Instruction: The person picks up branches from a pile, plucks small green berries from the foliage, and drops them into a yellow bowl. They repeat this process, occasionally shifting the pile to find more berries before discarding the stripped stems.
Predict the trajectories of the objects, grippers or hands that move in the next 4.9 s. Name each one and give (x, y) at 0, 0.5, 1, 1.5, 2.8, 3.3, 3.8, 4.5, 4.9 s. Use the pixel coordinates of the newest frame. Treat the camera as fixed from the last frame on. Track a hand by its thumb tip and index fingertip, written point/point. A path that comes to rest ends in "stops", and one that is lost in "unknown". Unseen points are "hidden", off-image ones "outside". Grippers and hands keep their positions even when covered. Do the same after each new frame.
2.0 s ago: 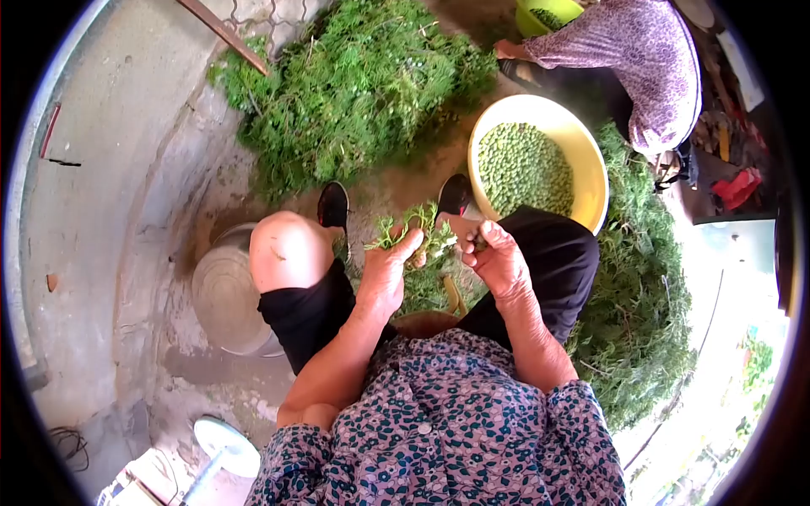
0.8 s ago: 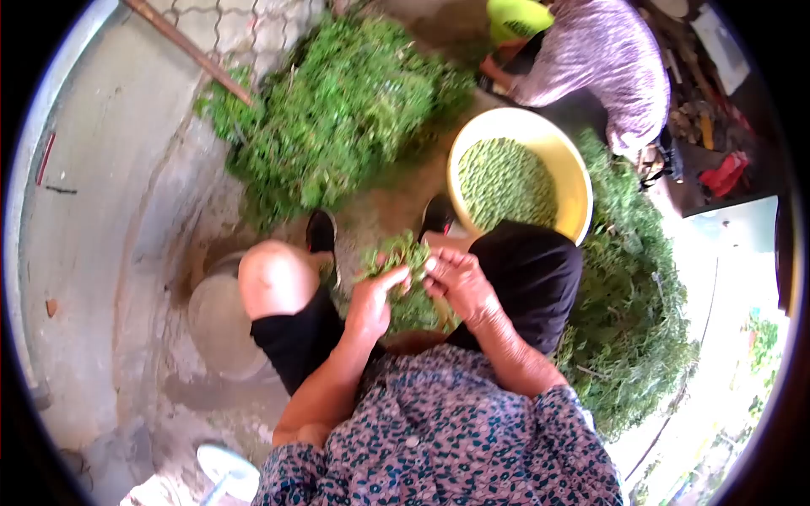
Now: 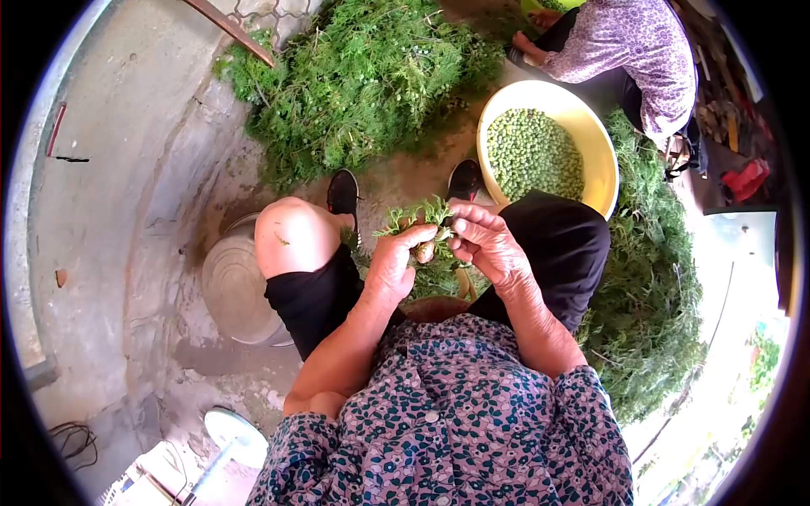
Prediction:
green cypress branch: (420, 225) (423, 228) (425, 226) (422, 221) (408, 227) (413, 214) (483, 188) (459, 191) (432, 192)
left hand: (430, 226)/(432, 226) (434, 233)/(435, 232) (433, 229)/(434, 226) (433, 224)/(429, 221) (394, 207)/(401, 193) (392, 201)/(393, 194) (501, 256)/(494, 201) (429, 204)/(427, 196) (417, 194)/(424, 191)
right hand: (460, 220)/(454, 212) (453, 221)/(446, 219) (470, 208)/(462, 205) (443, 224)/(446, 219) (585, 151)/(599, 135) (435, 254)/(438, 232) (481, 222)/(475, 195) (482, 210)/(468, 195) (462, 237)/(456, 234)

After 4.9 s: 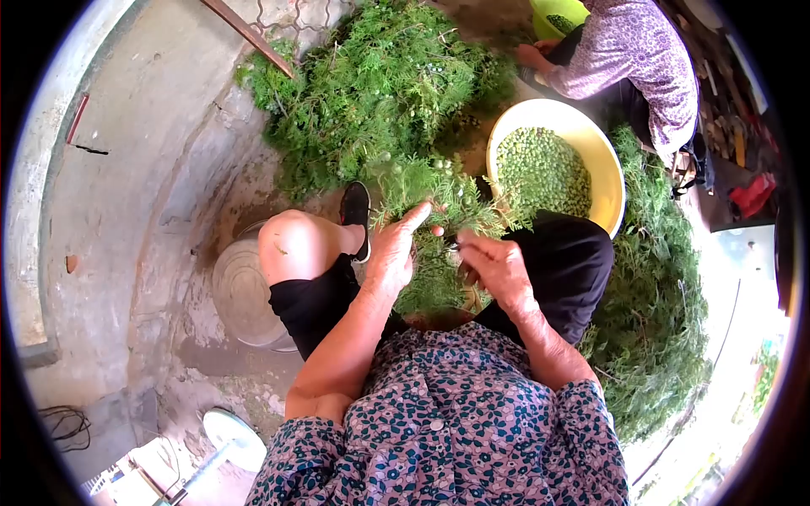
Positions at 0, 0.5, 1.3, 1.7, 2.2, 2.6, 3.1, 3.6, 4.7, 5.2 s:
green cypress branch: (440, 202) (440, 207) (443, 216) (443, 220) (441, 221) (450, 229) (454, 240) (458, 246) (462, 270) (466, 272)
left hand: (426, 203)/(432, 201) (438, 224)/(441, 218) (440, 229)/(438, 231) (439, 232)/(439, 232) (443, 234)/(440, 232) (457, 243)/(452, 251) (465, 250)/(461, 247) (449, 234)/(464, 243) (467, 251)/(474, 250) (473, 251)/(467, 262)
right hand: (468, 246)/(462, 244) (468, 204)/(462, 191) (453, 232)/(458, 208) (478, 214)/(476, 208) (460, 229)/(453, 225) (497, 207)/(495, 201) (465, 232)/(468, 221) (496, 207)/(491, 203) (516, 211)/(508, 211) (480, 242)/(478, 231)

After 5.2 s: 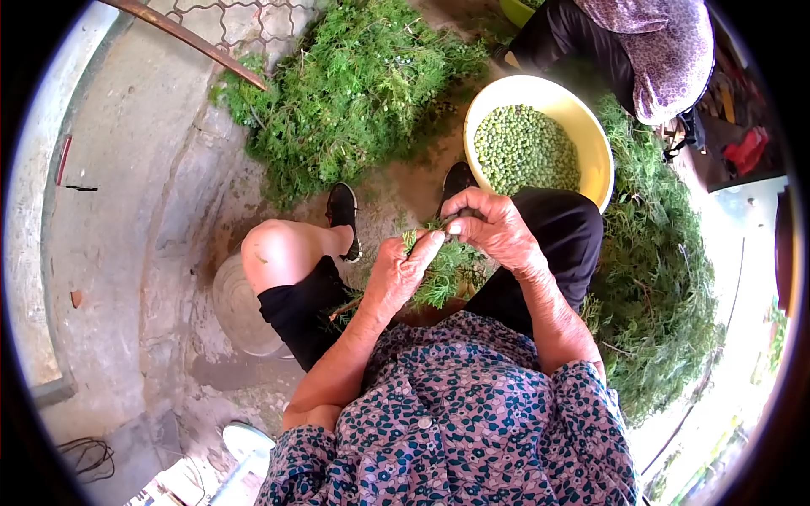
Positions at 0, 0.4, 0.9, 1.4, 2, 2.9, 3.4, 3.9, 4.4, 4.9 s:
green cypress branch: (439, 259) (431, 242) (431, 234) (436, 217) (416, 181) (363, 29) (346, 26) (357, 17) (349, 23) (348, 26)
left hand: (442, 237)/(440, 249) (386, 211)/(412, 217) (361, 197)/(395, 204) (351, 196)/(387, 202) (326, 181)/(337, 169) (357, 44)/(354, 45) (342, 32)/(343, 38) (360, 36)/(356, 35) (364, 35)/(360, 42) (359, 35)/(351, 43)
right hand: (450, 228)/(447, 217) (563, 145)/(568, 124) (587, 156)/(592, 142) (470, 240)/(459, 241) (466, 170)/(470, 166) (374, 40)/(384, 47) (384, 37)/(388, 46) (373, 26)/(377, 14) (374, 28)/(374, 28) (372, 30)/(374, 29)

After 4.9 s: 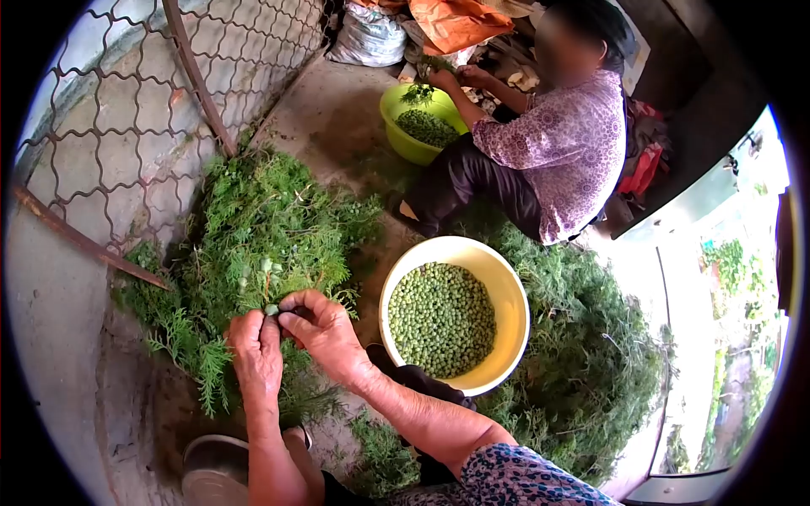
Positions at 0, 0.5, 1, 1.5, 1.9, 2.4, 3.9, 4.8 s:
green cypress branch: (253, 306) (258, 311) (241, 323) (243, 325) (243, 333) (245, 327) (250, 340) (247, 339)
left hand: (269, 318)/(263, 327) (283, 320)/(275, 334) (270, 320)/(265, 337) (274, 320)/(261, 341) (271, 323)/(268, 326) (256, 315)/(259, 324) (275, 322)/(281, 324) (265, 321)/(267, 330)
right hand: (283, 316)/(284, 308) (285, 318)/(286, 311) (296, 305)/(292, 296) (299, 316)/(290, 304) (295, 323)/(290, 311) (309, 293)/(301, 284) (292, 300)/(286, 293) (298, 297)/(293, 293)

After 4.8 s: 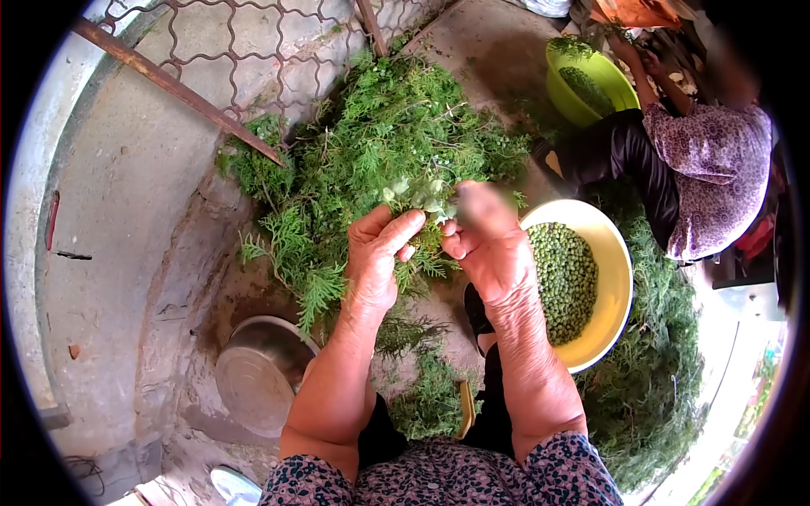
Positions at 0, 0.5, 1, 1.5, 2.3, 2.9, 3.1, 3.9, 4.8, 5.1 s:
green cypress branch: (386, 225) (383, 233) (389, 238) (387, 247) (386, 237) (379, 235) (379, 237) (384, 240) (384, 237) (381, 232)
handful of green berries: hidden hidden hidden hidden hidden (460, 225) (458, 224) (459, 221) (445, 214) (457, 199)
left hand: (416, 211)/(414, 221) (417, 214)/(410, 230) (430, 228)/(400, 255) (427, 241)/(426, 246) (421, 226)/(425, 216) (414, 219)/(387, 249) (416, 222)/(380, 251) (429, 231)/(421, 242) (441, 231)/(427, 247) (433, 231)/(413, 247)
right hand: (470, 195)/(461, 190) (468, 198)/(453, 195) (469, 201)/(456, 199) (479, 196)/(457, 196) (448, 210)/(441, 197) (431, 231)/(436, 211) (432, 233)/(436, 211) (435, 225)/(436, 206) (444, 217)/(440, 206) (460, 198)/(454, 191)

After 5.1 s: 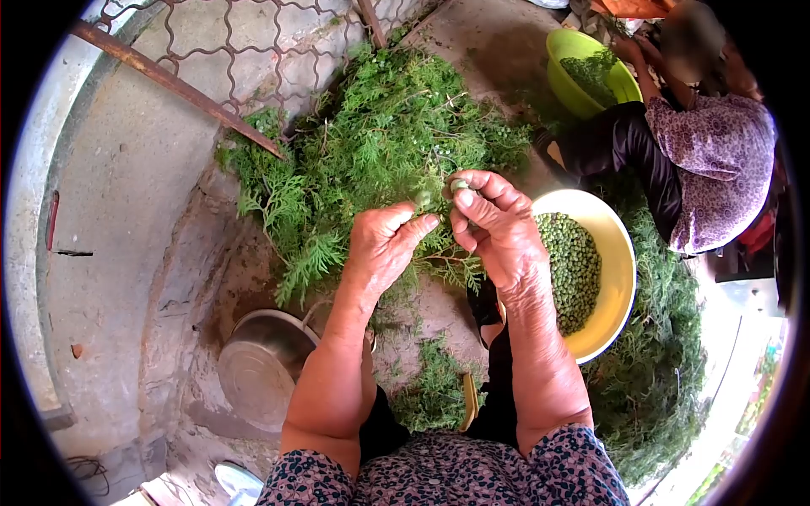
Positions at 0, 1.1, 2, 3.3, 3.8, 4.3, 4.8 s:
green cypress branch: (382, 223) (389, 221) (401, 216) (391, 190) (397, 192) (380, 195) (370, 248)
handful of green berries: (459, 188) hidden hidden (522, 209) (594, 224) hidden hidden
left hand: (436, 221)/(415, 238) (436, 229)/(422, 221) (426, 218)/(417, 218) (383, 180)/(388, 200) (345, 177)/(347, 183) (318, 175)/(328, 184) (340, 204)/(358, 179)
right hand: (463, 188)/(456, 181) (449, 199)/(445, 206) (445, 208)/(437, 204) (533, 186)/(519, 168) (604, 207)/(602, 202) (610, 230)/(613, 227) (457, 205)/(460, 177)

